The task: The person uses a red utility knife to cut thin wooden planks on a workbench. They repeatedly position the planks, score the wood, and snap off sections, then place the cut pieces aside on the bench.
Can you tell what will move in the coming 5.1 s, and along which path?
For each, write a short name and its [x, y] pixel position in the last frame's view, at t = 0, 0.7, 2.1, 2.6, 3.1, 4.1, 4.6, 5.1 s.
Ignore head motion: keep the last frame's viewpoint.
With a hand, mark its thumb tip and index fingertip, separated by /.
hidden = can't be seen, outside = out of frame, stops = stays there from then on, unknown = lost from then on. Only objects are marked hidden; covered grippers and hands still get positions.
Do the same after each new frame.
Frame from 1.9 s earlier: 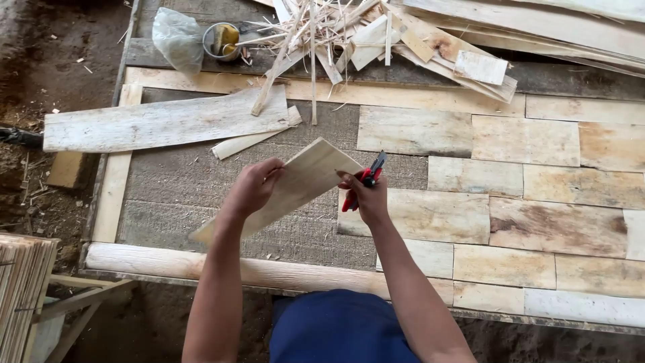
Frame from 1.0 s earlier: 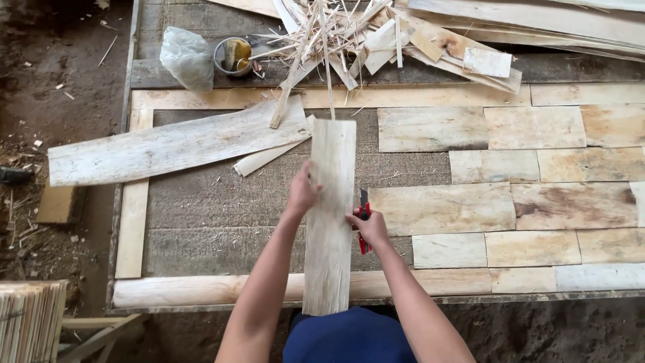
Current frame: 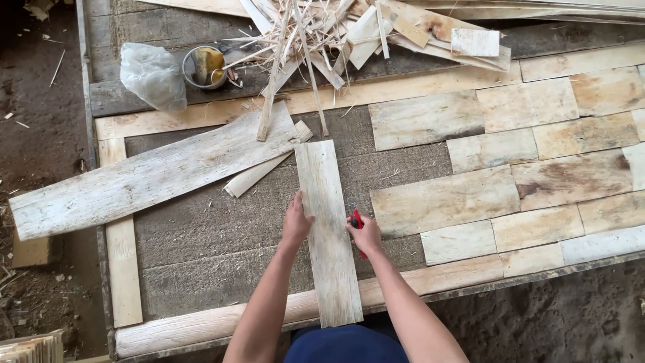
pale thin wooden plank: [328, 232] [335, 228] [334, 222] stops
red utility knife: [358, 226] [364, 223] [348, 144] [348, 147] [347, 154] [348, 175] [349, 184] [350, 187]
left hand: [314, 219]/[300, 191] [326, 215]/[309, 190] [338, 174]/[340, 153] [337, 174]/[340, 153] [338, 165]/[341, 154] [339, 175]/[341, 152] [338, 175]/[340, 152] [339, 192]/[342, 170]
right hand: [346, 228]/[347, 221] [354, 226]/[355, 221] [338, 149]/[349, 156] [341, 152]/[349, 157] [338, 162]/[347, 167] [343, 181]/[350, 184] [343, 189]/[352, 193] [344, 191]/[352, 196]

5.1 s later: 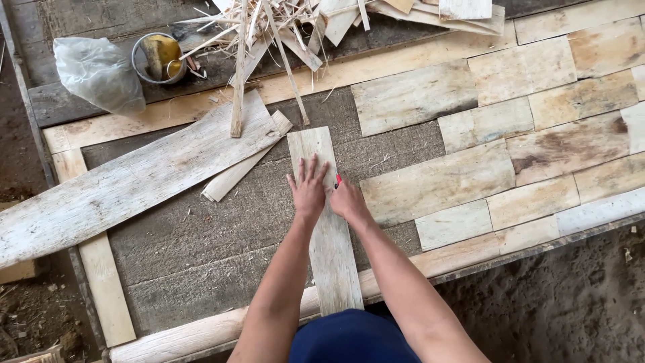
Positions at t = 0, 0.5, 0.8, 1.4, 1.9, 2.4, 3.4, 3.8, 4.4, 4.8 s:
pale thin wooden plank: [326, 220] [326, 221] [325, 223] [325, 224] [327, 209] [323, 185] stops
red utility knife: [338, 183] [341, 196] [342, 206] [343, 214] [349, 203] [340, 175] [339, 173] [341, 189] [344, 207] [345, 213]
left hand: [326, 187]/[328, 164] [329, 189]/[328, 165] [329, 190]/[327, 165] [316, 226]/[299, 210] [310, 209]/[308, 202] [315, 189]/[305, 165] [332, 204]/[327, 174] [331, 203]/[327, 174] [336, 216]/[332, 192] [332, 221]/[330, 196]
right hand: [331, 189]/[341, 191] [333, 206]/[343, 206] [336, 216]/[345, 215] [338, 220]/[344, 221] [341, 208]/[347, 208] [337, 178]/[346, 177] [334, 183]/[341, 181] [335, 198]/[344, 197] [335, 218]/[344, 217] [338, 223]/[347, 220]

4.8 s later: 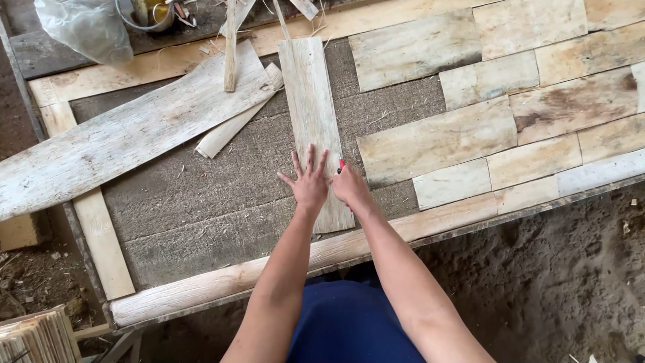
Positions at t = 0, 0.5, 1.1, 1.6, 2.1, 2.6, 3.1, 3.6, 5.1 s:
pale thin wooden plank: [317, 135] [316, 135] [316, 133] [317, 135] [319, 136] [320, 134] [319, 132] [302, 127] [302, 115]
red utility knife: [342, 166] [346, 192] [346, 195] [350, 219] [352, 235] [359, 245] [361, 246] [371, 227] [383, 180]
left hand: [329, 177]/[326, 151] [333, 178]/[327, 153] [334, 197]/[331, 171] [338, 198]/[332, 172] [336, 197]/[333, 171] [322, 196]/[319, 170] [322, 200]/[312, 191] [312, 200]/[302, 189] [265, 211]/[266, 203]
right hand: [334, 176]/[343, 175] [337, 201]/[346, 202] [335, 202]/[346, 204] [345, 229]/[352, 227] [349, 245]/[356, 243] [352, 253]/[358, 253] [352, 248]/[353, 251] [353, 229]/[355, 227] [382, 166]/[372, 161]

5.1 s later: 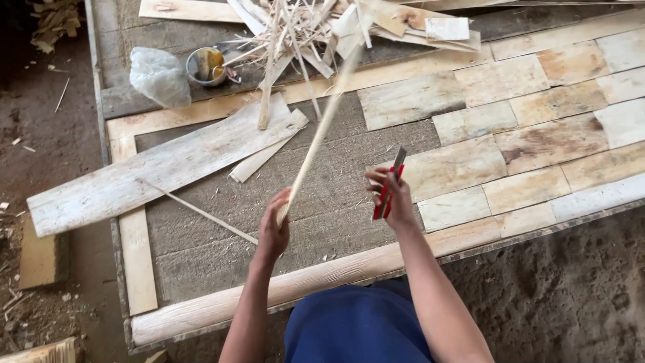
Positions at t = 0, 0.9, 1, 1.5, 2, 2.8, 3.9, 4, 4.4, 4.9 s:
pale thin wooden plank: [322, 131] [367, 181] [369, 176] [370, 148] [368, 144] [367, 148] [305, 159] [308, 156] [340, 161] [340, 172]
red utility knife: [389, 185] [459, 176] [460, 172] [461, 135] [455, 132] [454, 133] [412, 196] [418, 191] [397, 196] [390, 205]
left hand: [289, 212]/[291, 201] [309, 224]/[270, 191] [315, 213]/[275, 182] [323, 182]/[287, 158] [316, 176]/[285, 157] [312, 179]/[287, 166] [329, 175]/[318, 173] [331, 178]/[319, 174] [355, 194]/[340, 180] [352, 199]/[354, 183]
right hand: [387, 171]/[378, 171] [445, 174]/[447, 171] [447, 169]/[449, 164] [451, 142]/[451, 140] [446, 137]/[445, 136] [445, 138]/[444, 138] [398, 200]/[400, 197] [404, 192]/[402, 189] [384, 207]/[384, 202] [377, 214]/[374, 209]

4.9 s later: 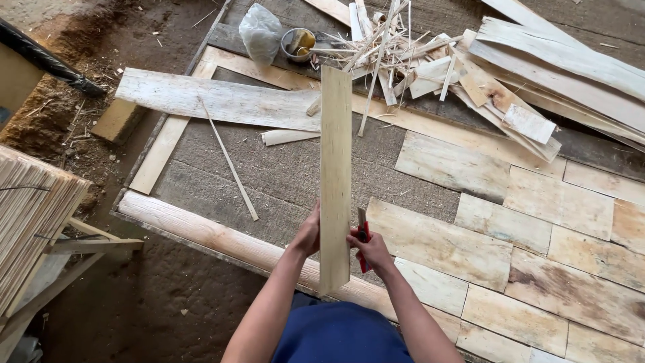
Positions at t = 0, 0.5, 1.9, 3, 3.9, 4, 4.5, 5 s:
pale thin wooden plank: [336, 182] [329, 187] [321, 206] [324, 202] [322, 203] [323, 203] [341, 171] [343, 168]
red utility knife: [363, 238] [362, 230] [352, 215] [346, 184] [339, 227] [341, 230] [357, 206] [365, 176]
left hand: [325, 205]/[339, 196] [320, 206]/[315, 192] [329, 198]/[338, 177] [329, 200]/[339, 178] [323, 206]/[320, 180] [317, 208]/[314, 184] [329, 183]/[331, 160] [329, 200]/[342, 179]
right hand: [345, 237]/[348, 233] [349, 222]/[348, 226] [342, 208]/[345, 218] [338, 185]/[344, 194] [321, 228]/[330, 236] [323, 232]/[332, 238] [339, 205]/[349, 210] [357, 173]/[359, 183]

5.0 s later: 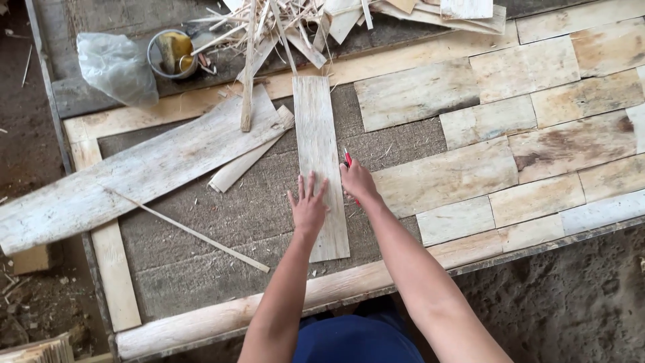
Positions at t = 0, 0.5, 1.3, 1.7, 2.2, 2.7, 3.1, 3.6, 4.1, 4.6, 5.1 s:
red utility knife: [349, 163] [340, 145] [339, 172] [340, 187] [342, 202] [343, 220] [342, 219] [345, 231] [346, 245] [348, 264] [354, 278]
left hand: [328, 209]/[327, 179] [327, 208]/[327, 180] [328, 209]/[327, 182] [326, 210]/[326, 183] [326, 210]/[326, 182] [325, 210]/[326, 182] [332, 224]/[333, 198] stops
right hand: [339, 166]/[345, 173] [333, 150]/[342, 153] [333, 179]/[342, 180] [333, 193]/[342, 194] [332, 210]/[341, 212] [329, 227]/[338, 230] [327, 229]/[336, 232] [335, 239]/[345, 239] [340, 252]/[348, 252] [342, 273]/[350, 272] [346, 287]/[353, 288]

